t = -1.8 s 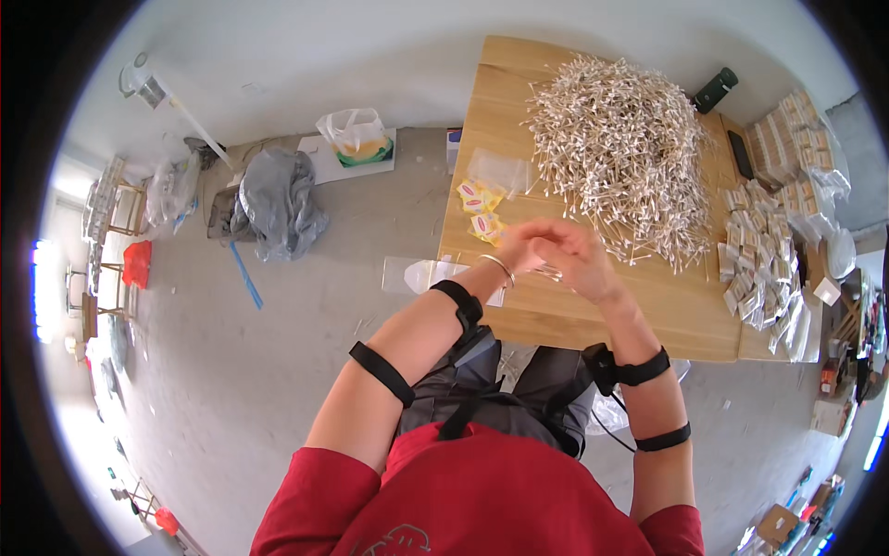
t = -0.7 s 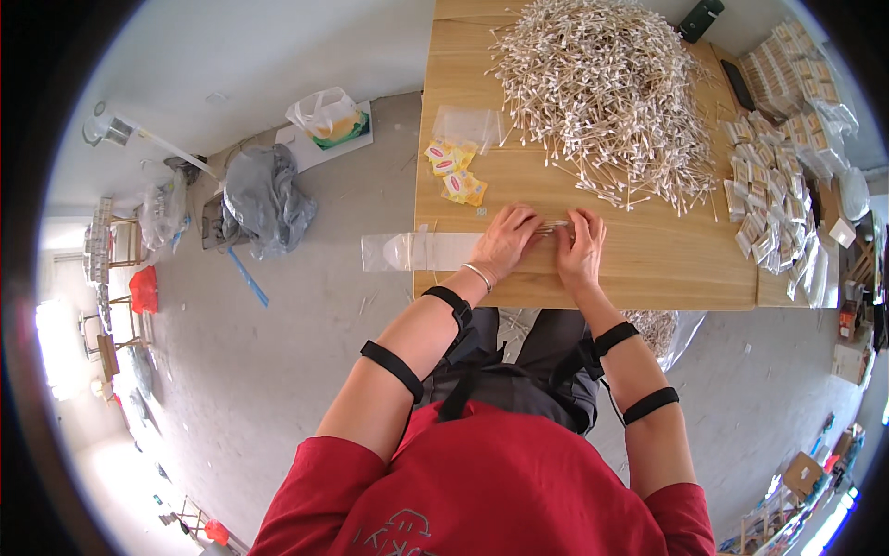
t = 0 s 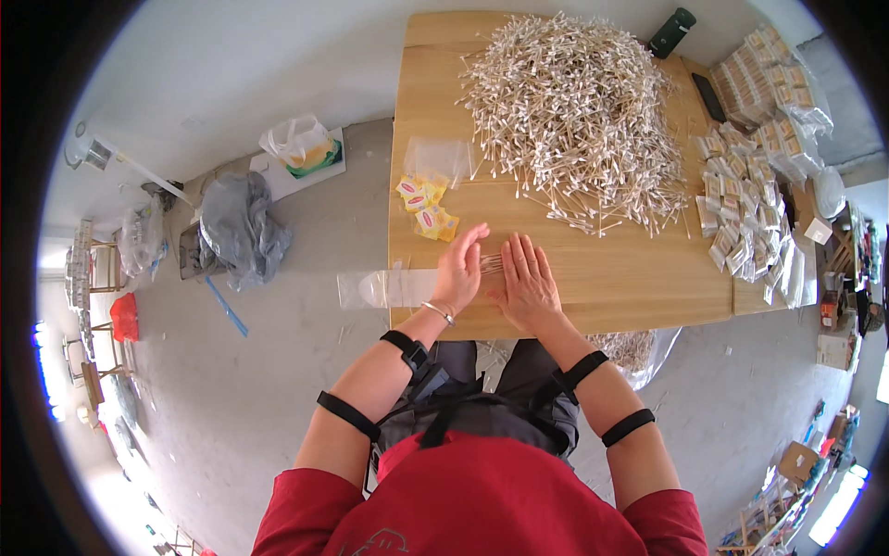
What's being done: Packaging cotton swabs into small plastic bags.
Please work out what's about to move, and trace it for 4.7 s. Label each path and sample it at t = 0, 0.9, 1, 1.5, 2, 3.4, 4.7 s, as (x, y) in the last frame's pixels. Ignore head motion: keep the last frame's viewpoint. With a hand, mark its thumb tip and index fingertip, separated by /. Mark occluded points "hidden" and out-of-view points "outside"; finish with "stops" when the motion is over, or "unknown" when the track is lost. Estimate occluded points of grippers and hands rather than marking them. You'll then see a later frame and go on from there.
left hand: (478, 248)/(484, 228) (482, 261)/(480, 232) (479, 256)/(477, 227) (472, 249)/(470, 226) (505, 268)/(502, 229) (490, 254)/(496, 227) (472, 273)/(481, 244)
right hand: (492, 289)/(508, 242) (485, 294)/(500, 244) (485, 293)/(498, 242) (518, 265)/(534, 226) (550, 258)/(562, 225) (521, 242)/(525, 219) (485, 296)/(506, 246)

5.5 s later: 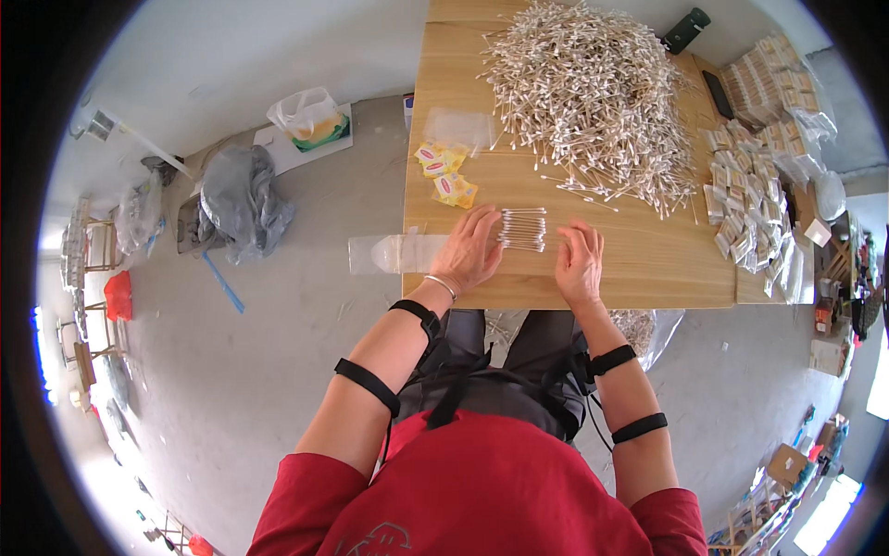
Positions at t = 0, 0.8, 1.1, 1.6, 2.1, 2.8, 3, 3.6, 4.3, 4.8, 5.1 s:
row of cotton swabs: (522, 229) (522, 230) (520, 230) (520, 230) (517, 230) (517, 230) (519, 232) (525, 230) (514, 235) (504, 235) (507, 237)
left hand: (496, 244)/(499, 215) (499, 254)/(499, 225) (498, 254)/(499, 224) (499, 253)/(499, 222) (500, 254)/(492, 240) (499, 254)/(492, 242) (498, 253)/(491, 242) (521, 252)/(524, 207) (494, 222)/(486, 197) (476, 215)/(479, 196) (480, 216)/(482, 196)
right hand: (556, 247)/(557, 227) (535, 250)/(540, 245) (533, 251)/(538, 245) (535, 251)/(535, 248) (527, 250)/(529, 248) (531, 252)/(530, 246) (541, 250)/(543, 246) (660, 348)/(664, 339) (543, 217)/(552, 196) (529, 220)/(535, 196) (529, 223)/(535, 198)

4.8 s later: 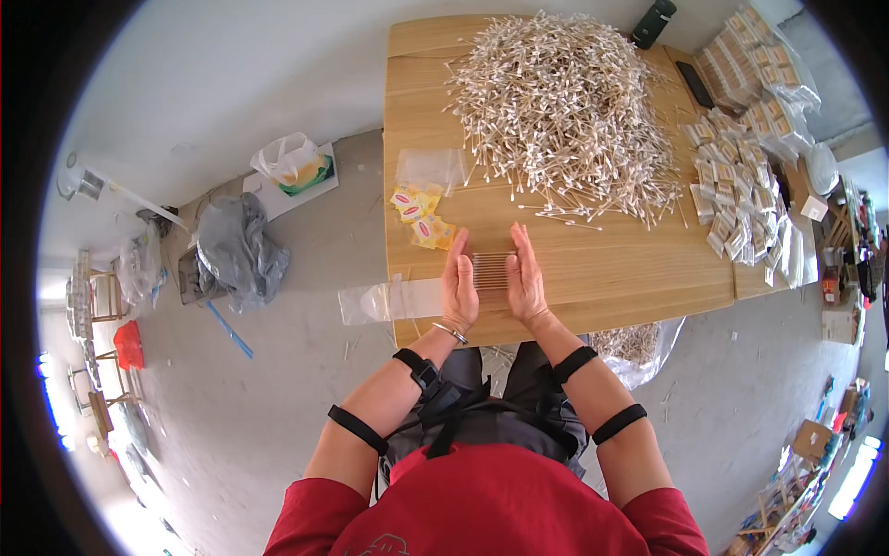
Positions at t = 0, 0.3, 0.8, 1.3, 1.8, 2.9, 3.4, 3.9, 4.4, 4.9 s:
left hand: (459, 255)/(462, 233) (464, 256)/(465, 233) (473, 282)/(471, 259) (488, 318)/(486, 284) (500, 323)/(486, 281) (506, 308)/(484, 264) (506, 304)/(484, 260) (500, 297)/(483, 257) (488, 288)/(481, 253) (473, 267)/(460, 241)
right hand: (513, 254)/(517, 227) (513, 256)/(517, 228) (497, 291)/(514, 245) (484, 307)/(504, 251) unknown

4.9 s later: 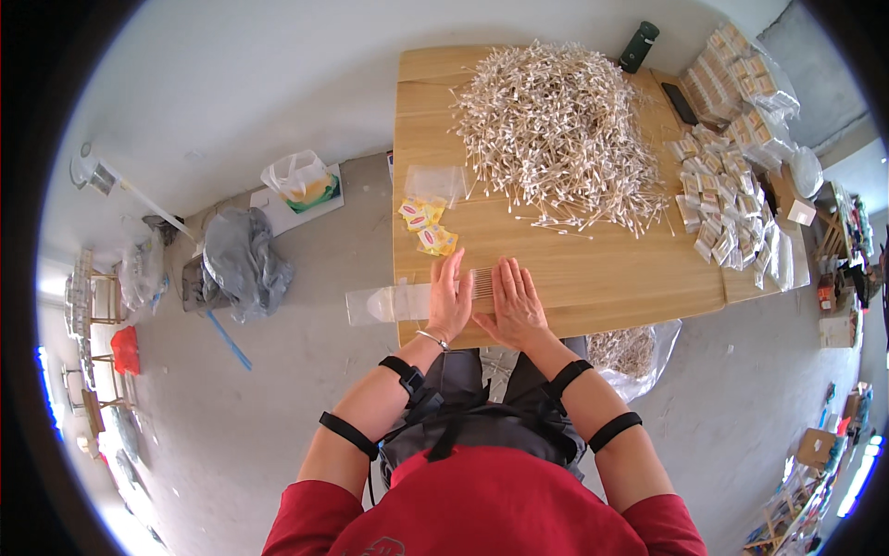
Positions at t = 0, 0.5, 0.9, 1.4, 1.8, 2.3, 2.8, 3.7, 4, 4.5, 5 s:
row of cotton swabs: (483, 284) (473, 291) (441, 295) (442, 298) (443, 297) (432, 301) (429, 301) (435, 299) (420, 300) (402, 304) (388, 304)
small clear plastic bag: (371, 306) (371, 306) (371, 306) (371, 306) (371, 306) (371, 306) (371, 306) (371, 306) (386, 305) (390, 304) (380, 306)
left hand: (475, 272)/(463, 249) (473, 279)/(470, 257) (432, 277)/(435, 257) (423, 277)/(431, 258) (417, 277)/(427, 258) (416, 278)/(426, 259) (410, 284)/(421, 263) (420, 302)/(410, 267) (398, 322)/(394, 280) (396, 324)/(394, 281) (379, 297)/(385, 293)
right hand: (478, 313)/(501, 265) (466, 310)/(489, 273) (439, 316)/(459, 278) (441, 318)/(459, 276) (442, 321)/(458, 279) (433, 322)/(448, 283) unknown

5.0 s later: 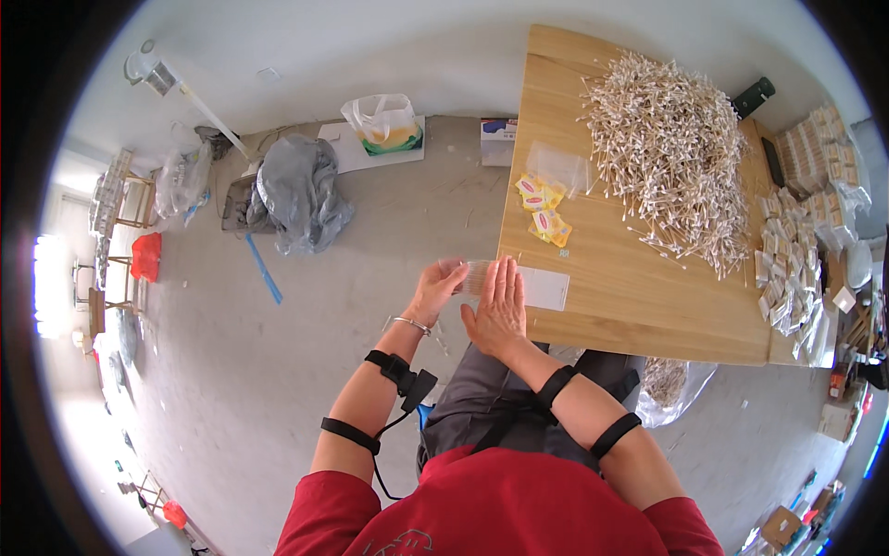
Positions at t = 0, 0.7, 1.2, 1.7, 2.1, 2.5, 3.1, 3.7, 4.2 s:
row of cotton swabs: (471, 277) (490, 279) stops
small clear plastic bag: (465, 277) (485, 279) stops
yellow paper label: (543, 222) (543, 222) (551, 224) (564, 226) (559, 256) (509, 277) (502, 278) (492, 281) (489, 279)
right hand: (464, 308)/(497, 262) (546, 227)/(564, 218) (549, 225)/(559, 224) (575, 221)/(577, 223) (555, 245)/(549, 235) (510, 271)/(511, 266) (504, 273)/(505, 263) (522, 288)/(520, 274) (504, 305)/(507, 276)

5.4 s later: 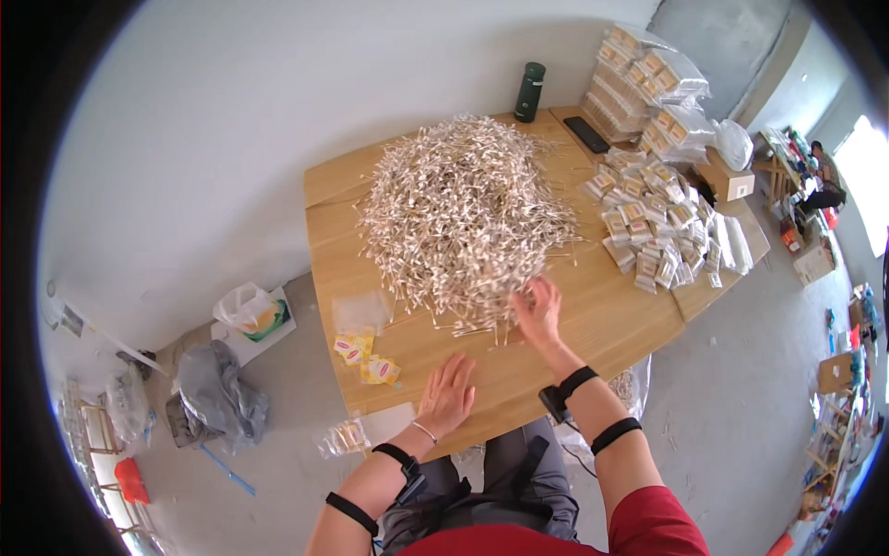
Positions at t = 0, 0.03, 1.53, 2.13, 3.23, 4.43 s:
left hand: (471, 392)/(470, 366) (471, 391)/(470, 364) (464, 394)/(461, 391) (481, 385)/(479, 383) (456, 377)/(452, 374) (457, 389)/(453, 373)
right hand: (512, 297)/(525, 282) (508, 303)/(521, 287) (458, 338)/(458, 308) (485, 357)/(472, 332) (484, 355)/(488, 345) (484, 350)/(483, 344)

